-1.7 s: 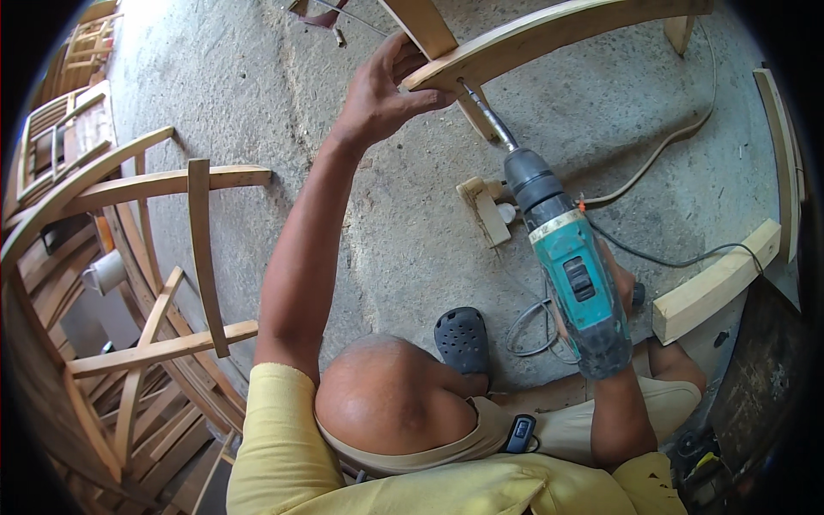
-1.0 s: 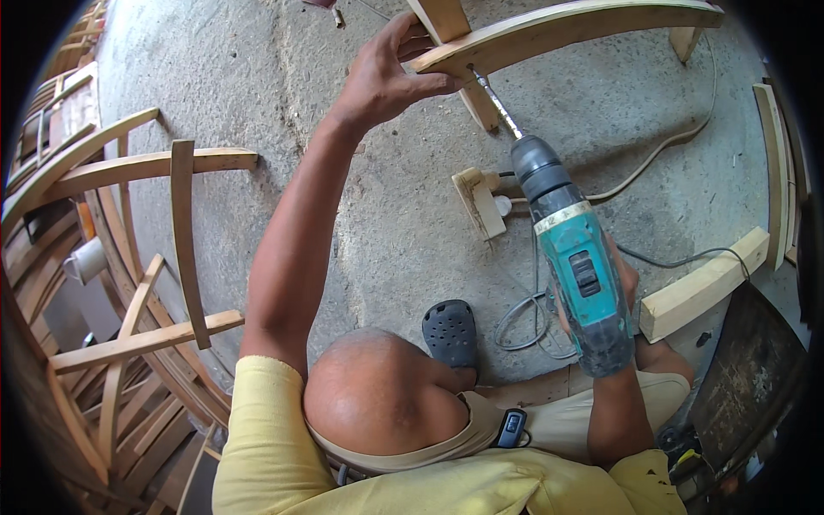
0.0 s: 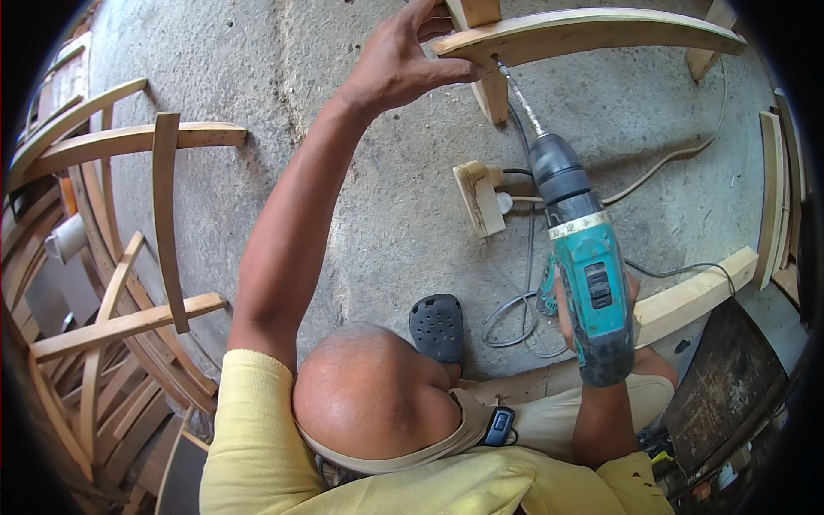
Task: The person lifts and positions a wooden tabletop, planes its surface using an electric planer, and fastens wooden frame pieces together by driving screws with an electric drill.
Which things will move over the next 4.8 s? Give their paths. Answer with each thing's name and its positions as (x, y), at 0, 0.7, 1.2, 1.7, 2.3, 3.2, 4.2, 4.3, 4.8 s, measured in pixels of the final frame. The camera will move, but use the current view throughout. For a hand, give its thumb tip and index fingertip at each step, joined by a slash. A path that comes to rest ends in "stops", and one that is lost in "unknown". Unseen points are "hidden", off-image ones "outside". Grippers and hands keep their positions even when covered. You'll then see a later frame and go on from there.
teal drill with long drill bit: (588, 268) (589, 262) (591, 260) (597, 255) (594, 248) (589, 241) (636, 237) (644, 231) (635, 212)
left hand: (498, 69)/outside (491, 68)/outside (491, 68)/outside (488, 67)/outside (486, 68)/outside (491, 67)/outside (468, 64)/(436, 46) (472, 68)/(435, 51) unknown
right hand: (559, 275)/(586, 259) (555, 272)/(582, 252) (558, 268)/(582, 248) (558, 264)/(586, 244) (559, 262)/(585, 238) (573, 249)/(596, 228) (638, 262)/(654, 238) (640, 258)/(664, 232) (631, 239)/(656, 216)

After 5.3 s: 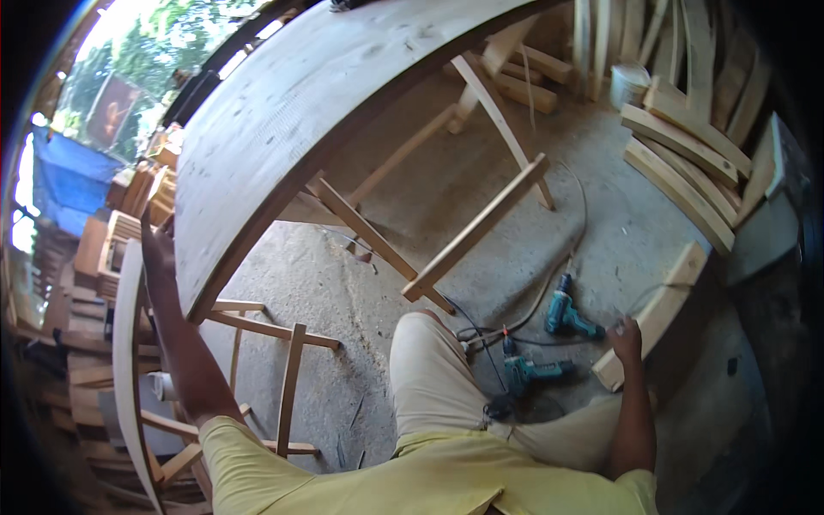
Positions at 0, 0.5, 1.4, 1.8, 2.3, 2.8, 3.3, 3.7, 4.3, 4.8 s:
left hand: (142, 223)/(157, 221) (177, 163)/(182, 160) (178, 164)/(180, 158) (196, 153)/(198, 137) (194, 146)/(203, 134) (181, 195)/(185, 185) (187, 212)/(190, 203) (204, 209)/(208, 201) (387, 239)/(364, 238) (373, 229)/(352, 222)
right hand: (608, 331)/(617, 320) (601, 360)/(610, 351) (597, 364)/(607, 355) (598, 364)/(606, 356) (592, 365)/(598, 357) (586, 371)/(591, 364) (577, 372)/(586, 364) (545, 379)/(545, 359) (553, 353)/(552, 330) (532, 374)/(524, 355)

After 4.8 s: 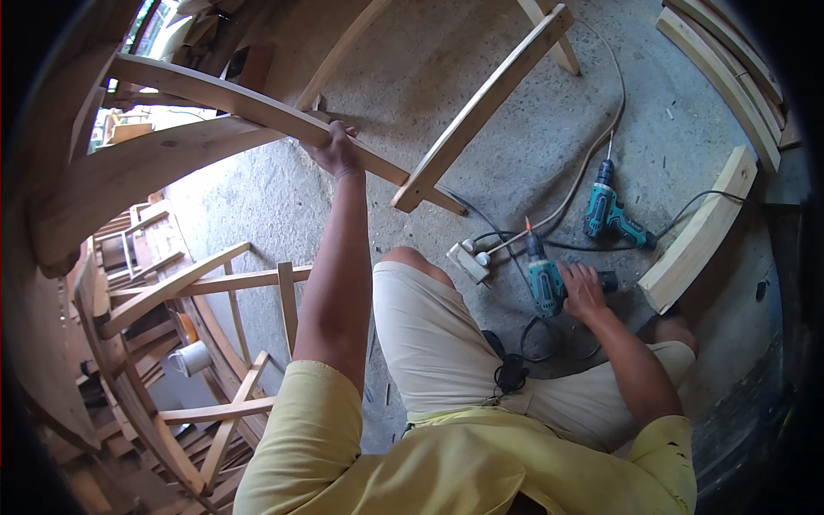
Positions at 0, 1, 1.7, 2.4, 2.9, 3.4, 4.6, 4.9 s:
teal drill with orange driver tip: (547, 282) (459, 241) (456, 245) (448, 247) (449, 242) (599, 199) (628, 62) (628, 55)
left hand: (337, 125)/(309, 122) (340, 124)/(311, 121) (340, 126)/(309, 123) (340, 126)/(311, 123) (345, 124)/(319, 121) (339, 124)/(311, 125) (312, 137)/(308, 143) (313, 138)/(308, 145)
right hand: (571, 290)/(562, 265) (458, 256)/(465, 247) (457, 259)/(466, 249) (451, 259)/(470, 249) (459, 256)/(471, 242) (575, 220)/(587, 205) (604, 67)/(604, 74) (607, 68)/(607, 72)

